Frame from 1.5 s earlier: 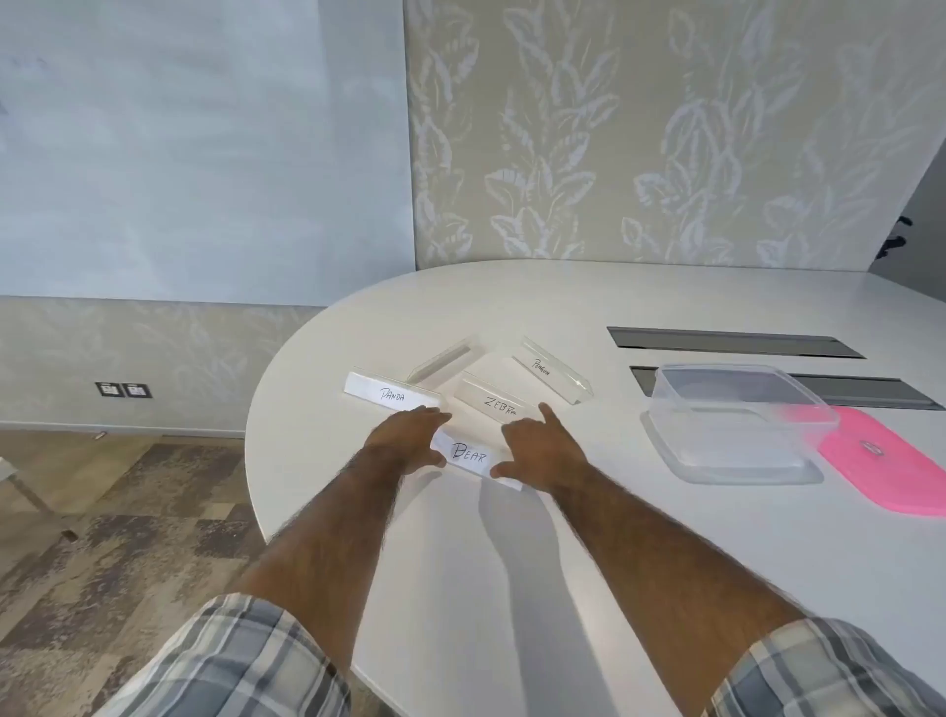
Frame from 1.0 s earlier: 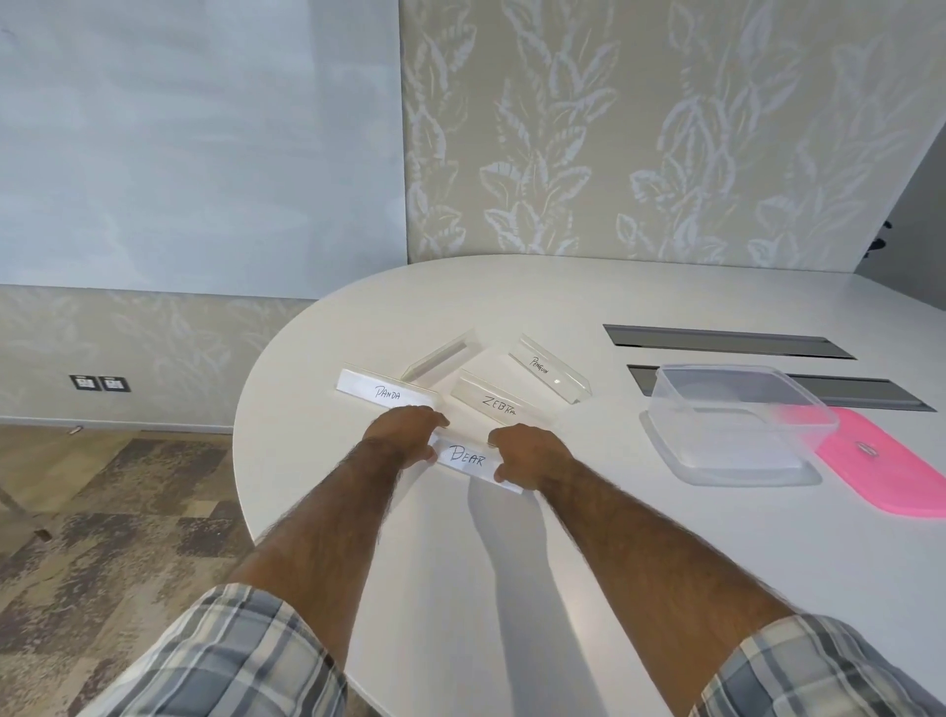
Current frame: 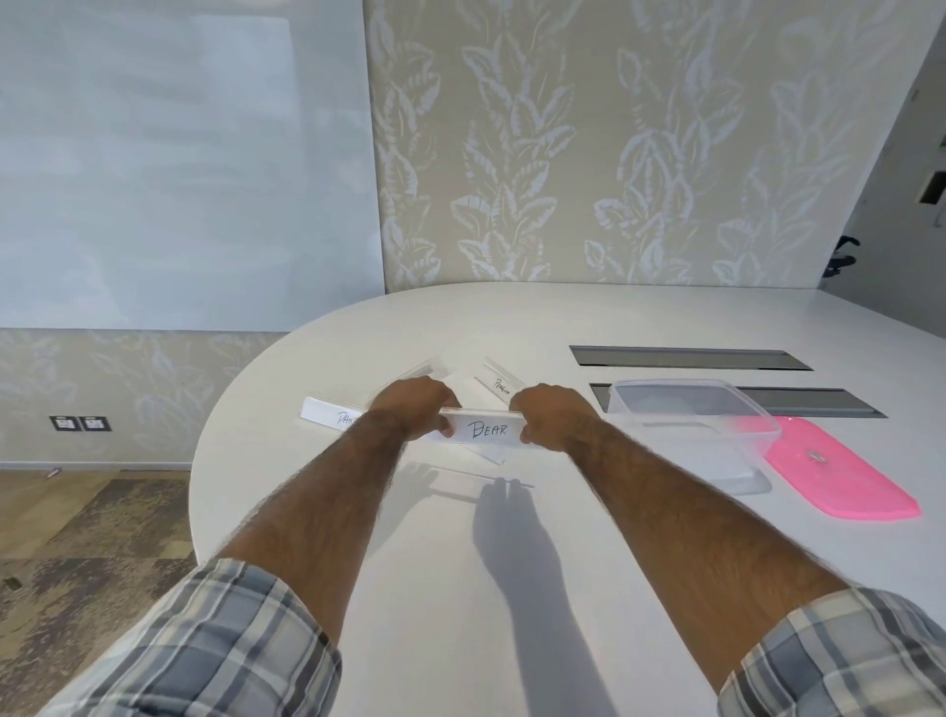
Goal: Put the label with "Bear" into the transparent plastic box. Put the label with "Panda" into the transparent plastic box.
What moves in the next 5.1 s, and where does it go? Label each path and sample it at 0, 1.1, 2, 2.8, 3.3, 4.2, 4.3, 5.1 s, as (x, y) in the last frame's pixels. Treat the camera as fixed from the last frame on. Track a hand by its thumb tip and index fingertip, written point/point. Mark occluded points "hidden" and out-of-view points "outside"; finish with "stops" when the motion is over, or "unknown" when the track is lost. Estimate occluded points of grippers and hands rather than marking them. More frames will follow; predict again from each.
white label marked Bear: (486, 429) (705, 390) (683, 425) (676, 430) stops
left hand: (449, 430)/(461, 408) (662, 390)/(658, 370) (647, 420)/(641, 411) (643, 419)/(638, 412) (660, 404)/(653, 394) (417, 359)/(413, 339) (378, 360)/(376, 341) (324, 403)/(328, 379)
right hand: (535, 431)/(521, 409) (751, 392)/(729, 374) (720, 423)/(696, 408) (713, 423)/(692, 414) (720, 403)/(702, 397) (523, 368)/(532, 348) (490, 371)/(501, 352) (376, 404)/(399, 395)

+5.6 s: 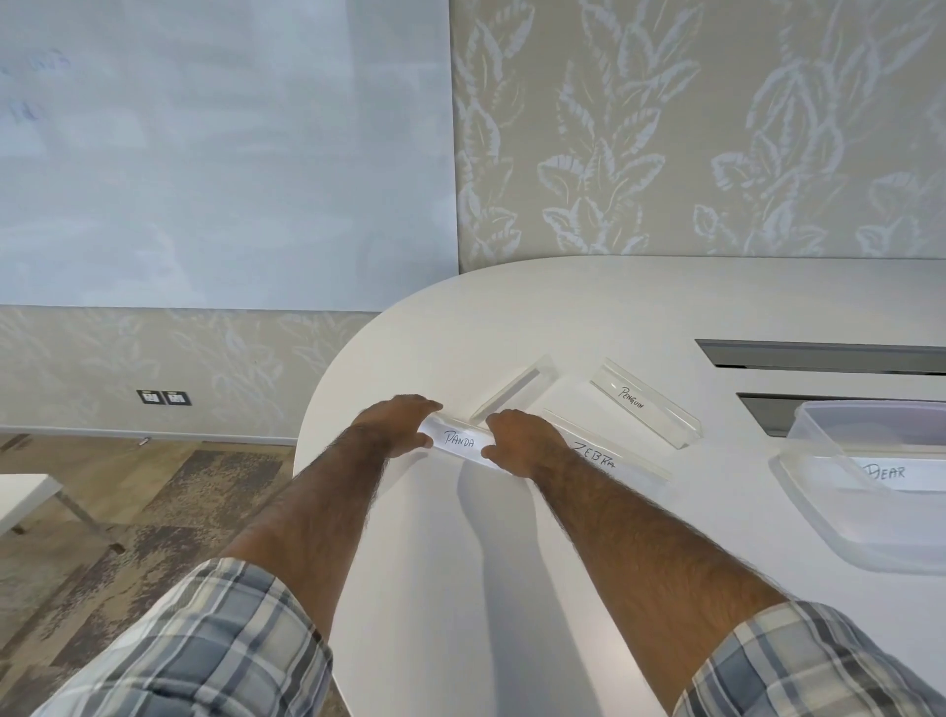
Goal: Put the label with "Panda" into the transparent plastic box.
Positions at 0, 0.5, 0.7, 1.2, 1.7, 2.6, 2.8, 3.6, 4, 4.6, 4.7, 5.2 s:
white label marked Panda: (457, 439) (458, 459) (468, 460) (550, 427) (789, 421) outside outside (938, 505) (936, 510) (922, 515) stops
left hand: (427, 441)/(438, 403) (424, 459)/(435, 440) (433, 464)/(442, 443) (517, 432)/(517, 407) (753, 434)/(737, 400) (923, 455)/(904, 431) (923, 466)/(898, 440) (878, 478)/(864, 480) (870, 480)/(852, 483) (910, 460)/(890, 454) (918, 433)/(891, 432) (749, 404)/(717, 370)
right hand: (490, 449)/(499, 435) (505, 463)/(500, 449) (514, 464)/(509, 445) (607, 429)/(596, 404) (859, 428)/(827, 389) outside outside outside outside outside outside (868, 417)/(856, 367)

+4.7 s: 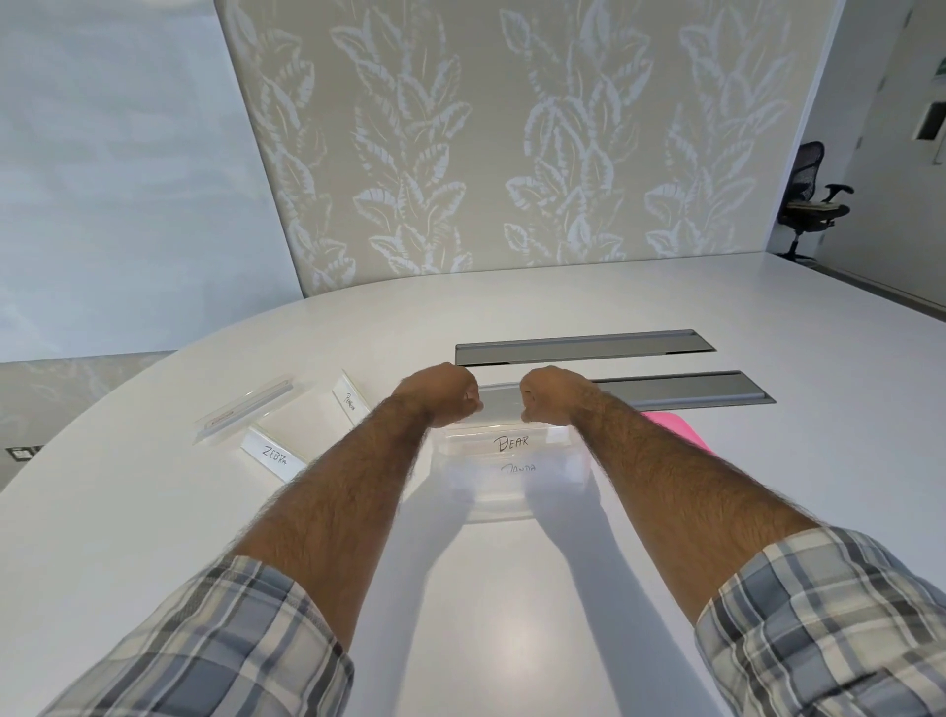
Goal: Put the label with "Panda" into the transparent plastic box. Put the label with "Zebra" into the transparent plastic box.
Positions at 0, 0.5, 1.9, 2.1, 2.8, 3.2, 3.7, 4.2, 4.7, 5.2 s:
white label marked Zebra: (275, 457) (275, 457) (275, 457) (276, 460) (278, 461) (275, 443) (324, 414) (461, 406) (515, 407) (511, 421)
left hand: (477, 404)/(472, 406) (324, 395)/(325, 370) (251, 448)/(275, 415) (252, 449)/(273, 426) (240, 462)/(265, 438) (239, 445)/(262, 424) (288, 419)/(309, 395) (421, 417)/(428, 387) (473, 417)/(475, 387) (466, 430)/(466, 409)
right hand: (529, 417)/(535, 410) (400, 396)/(420, 356) (276, 469)/(314, 450) (282, 474)/(316, 455) (295, 473)/(317, 445) (300, 453)/(319, 424) (360, 423)/(375, 392) (501, 412)/(503, 378) (555, 411)/(549, 378) (554, 422)/(547, 401)

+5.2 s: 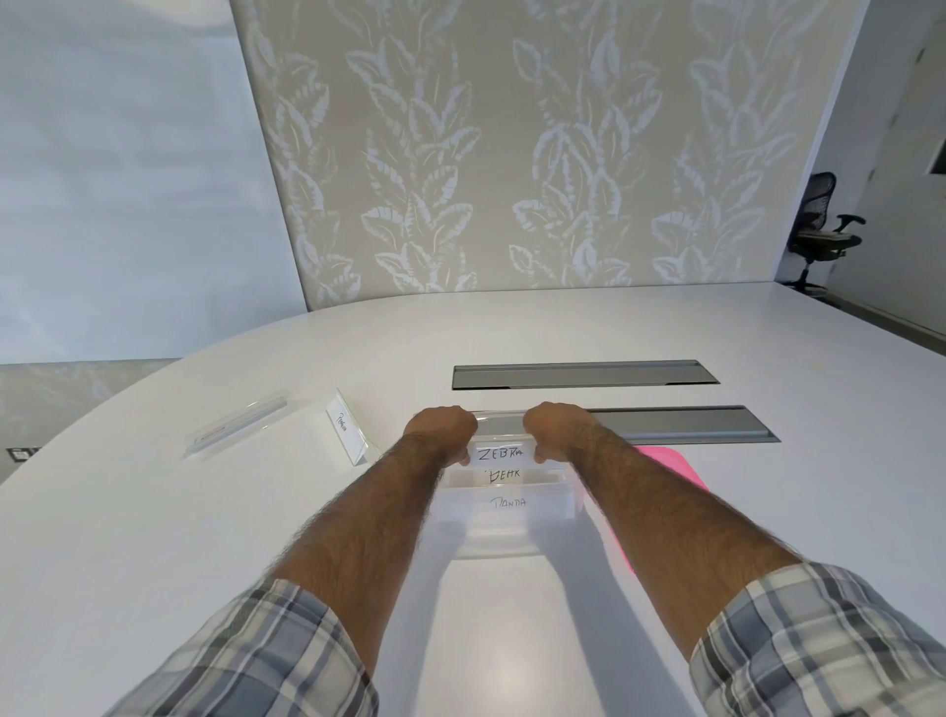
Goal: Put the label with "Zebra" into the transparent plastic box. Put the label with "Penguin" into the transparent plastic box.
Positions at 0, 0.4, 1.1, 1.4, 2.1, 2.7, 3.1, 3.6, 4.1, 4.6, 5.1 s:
white label marked Zebra: (503, 452) (505, 464) (499, 473) stops
white label marked Penguin: (346, 427) (346, 427) (346, 427) (346, 427) (346, 427) (346, 427) (346, 427) (348, 428) (348, 438) (334, 450) (312, 427)
left hand: (456, 459)/(458, 437) (462, 470)/(463, 450) (469, 477)/(468, 452) (470, 446)/(473, 425) (320, 428)/(318, 386) (264, 415)/(274, 375) (294, 406)/(306, 370) (316, 420)/(331, 385) (317, 436)/(328, 416) (296, 448)/(318, 430) (273, 425)/(298, 406)
right hand: (547, 455)/(541, 432) (549, 465)/(542, 442) (537, 472)/(536, 455) (516, 450)/(523, 436) (393, 421)/(416, 400) (308, 417)/(352, 388) (321, 433)/(354, 404) (367, 431)/(374, 422) (379, 428)/(377, 422) (358, 445)/(366, 436) (340, 421)/(349, 411)

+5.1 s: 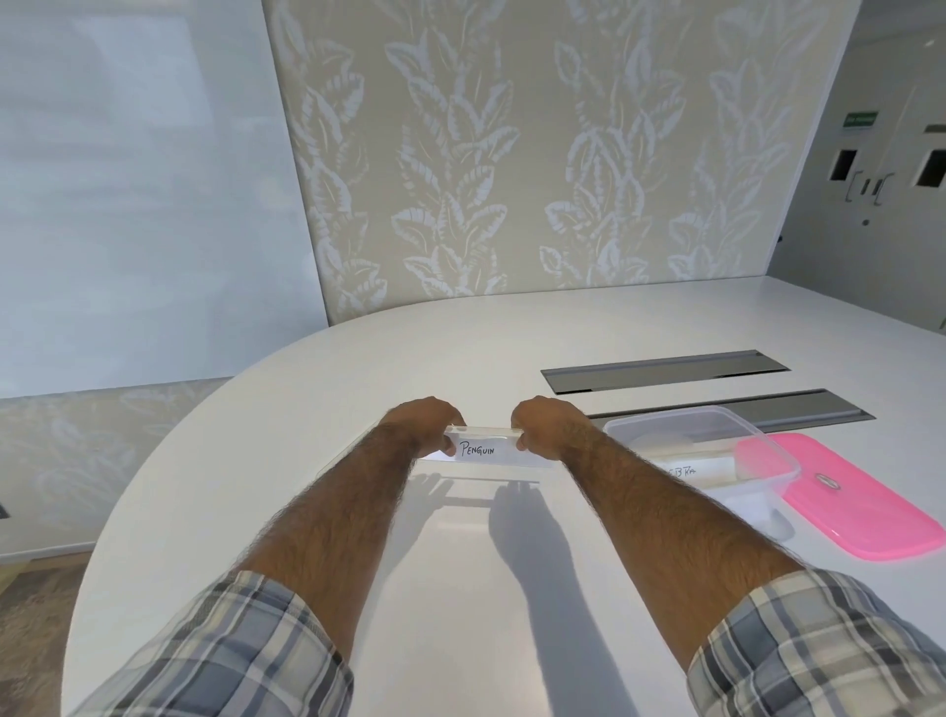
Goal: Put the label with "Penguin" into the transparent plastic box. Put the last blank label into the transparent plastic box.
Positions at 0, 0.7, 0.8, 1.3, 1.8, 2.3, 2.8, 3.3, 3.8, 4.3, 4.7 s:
white label marked Penguin: (488, 446) (629, 404) (656, 413) (724, 448) (708, 475) (706, 496) (707, 503) stops
left hand: (447, 448)/(463, 426) (595, 416)/(598, 387) (625, 425)/(623, 394) (699, 459)/(688, 429) (685, 484)/(676, 454) (673, 485)/(671, 473) (657, 483)/(656, 483) (689, 442)/(671, 444) (462, 453)/(430, 421) (355, 467)/(329, 447) (350, 471)/(325, 465)
right hand: (529, 437)/(527, 425) (689, 390)/(677, 379) (717, 396)/(701, 383) (779, 433)/(757, 415) (760, 463)/(739, 446) (750, 469)/(740, 466) (742, 468)/(762, 468) (722, 452)/(739, 447) (590, 437)/(576, 408) (450, 444)/(440, 409) (395, 437)/(384, 409)

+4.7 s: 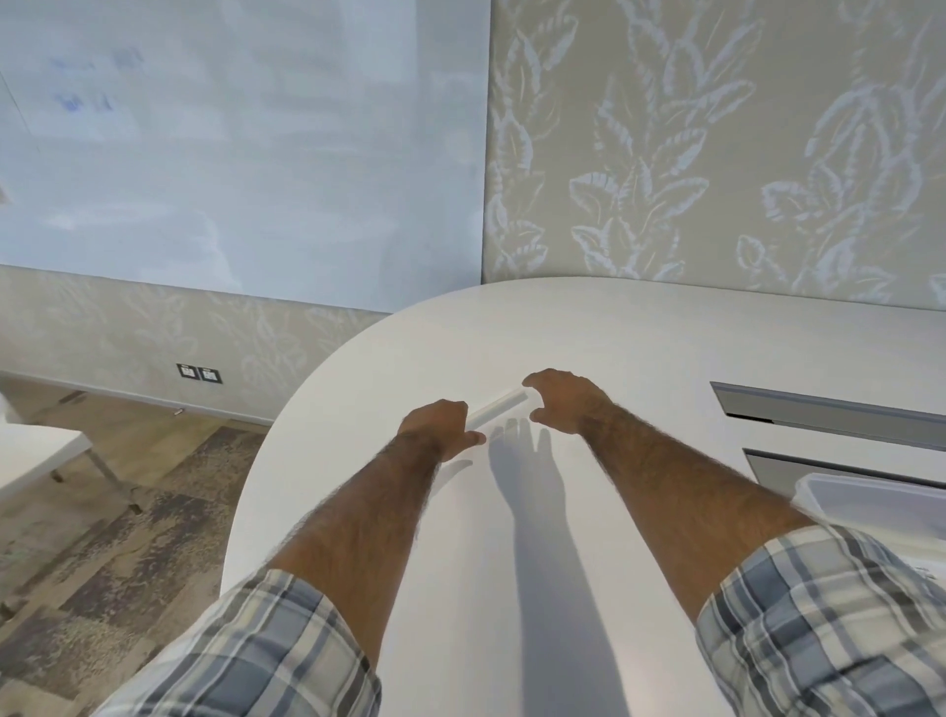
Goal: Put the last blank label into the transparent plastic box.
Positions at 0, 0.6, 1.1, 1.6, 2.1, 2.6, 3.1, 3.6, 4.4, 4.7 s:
blank clear label: (498, 409) (495, 417) (500, 437) (505, 452) (563, 442) (800, 434) outside outside (920, 548) (917, 553)
left hand: (482, 435)/(459, 421) (468, 435)/(467, 425) (463, 449)/(470, 429) (470, 467)/(469, 445) (525, 450)/(523, 424) (757, 446)/(743, 409) (934, 483)/(930, 451) (886, 515)/(879, 481) (844, 533)/(835, 512) (843, 539)/(837, 514)
right hand: (534, 413)/(528, 382) (526, 417)/(519, 390) (548, 425)/(532, 408) (555, 445)/(540, 427) (625, 440)/(610, 417) (912, 447)/(885, 418) outside outside outside outside

